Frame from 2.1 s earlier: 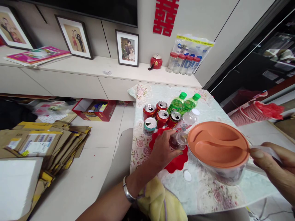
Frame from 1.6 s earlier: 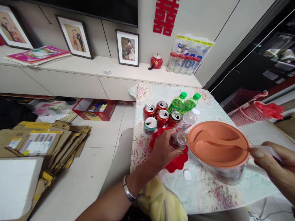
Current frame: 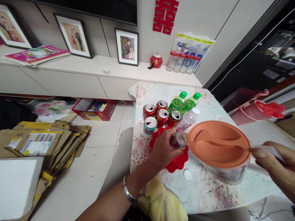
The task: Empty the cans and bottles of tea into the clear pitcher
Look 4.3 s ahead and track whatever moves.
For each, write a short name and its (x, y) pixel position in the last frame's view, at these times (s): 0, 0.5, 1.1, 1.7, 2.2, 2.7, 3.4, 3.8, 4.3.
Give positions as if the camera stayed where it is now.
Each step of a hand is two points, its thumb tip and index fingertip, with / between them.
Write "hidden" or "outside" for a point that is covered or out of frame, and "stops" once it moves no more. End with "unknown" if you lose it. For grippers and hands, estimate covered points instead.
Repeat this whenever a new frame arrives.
clear pitcher with orange lid: (219, 150) (220, 150) (219, 150) (219, 150) (220, 150) (233, 153) (249, 164) (253, 170) (252, 166)
right hand: (249, 153)/(252, 158) (250, 151)/(251, 157) (253, 152)/(253, 159) (254, 155)/(252, 158) (253, 155)/(250, 159) (263, 157)/(262, 167) (276, 174)/(272, 190) (279, 182)/(262, 176) (192, 185)/(196, 176)

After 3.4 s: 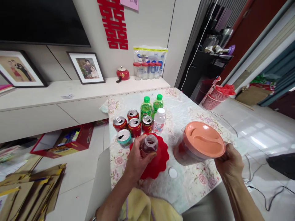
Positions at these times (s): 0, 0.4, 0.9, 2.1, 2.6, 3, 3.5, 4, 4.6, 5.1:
small clear tea bottle: (149, 146) (149, 145) (149, 145) (155, 149) (154, 150) (154, 150) (152, 150) (151, 150) (154, 150) (155, 150)
white bottle cap: (173, 173) (173, 173) (173, 173) (163, 150) (156, 146) (154, 146) (155, 145) (154, 145) (155, 145) (156, 146)
left hand: (156, 151)/(146, 137) (156, 151)/(146, 136) (157, 152)/(146, 137) (160, 159)/(152, 145) (161, 158)/(152, 145) (161, 158)/(152, 145) (161, 158)/(152, 145) (161, 157)/(152, 145) (161, 158)/(152, 146) (162, 159)/(152, 145)
right hand: (226, 143)/(230, 156) (229, 148)/(222, 148) (175, 183)/(178, 171) (162, 152)/(158, 141) (158, 149)/(146, 140) (157, 147)/(150, 150) (153, 149)/(158, 148) (157, 149)/(154, 148) (155, 149)/(151, 149) (163, 148)/(149, 149)

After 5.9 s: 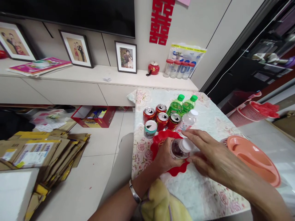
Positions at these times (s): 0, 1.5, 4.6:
small clear tea bottle: (180, 149) (180, 149) (173, 149)
yellow towel: (164, 203) (164, 203) (178, 170)
left hand: (187, 162)/(177, 143) (185, 161)/(178, 143) (180, 149)/(179, 147)
right hand: (191, 151)/(182, 135) (182, 153)/(181, 136) (193, 140)/(183, 140)

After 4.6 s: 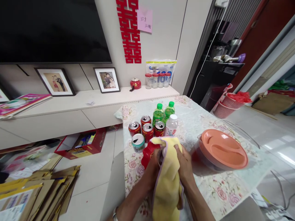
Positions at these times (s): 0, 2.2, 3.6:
small clear tea bottle: (161, 157) (164, 158) (160, 185)
yellow towel: (168, 178) (180, 178) (186, 178)
left hand: (166, 156)/(167, 154) (167, 172)/(156, 151) (185, 204)/(170, 164)
right hand: (175, 143)/(169, 146) (184, 165)/(179, 154) (178, 176)/(179, 147)

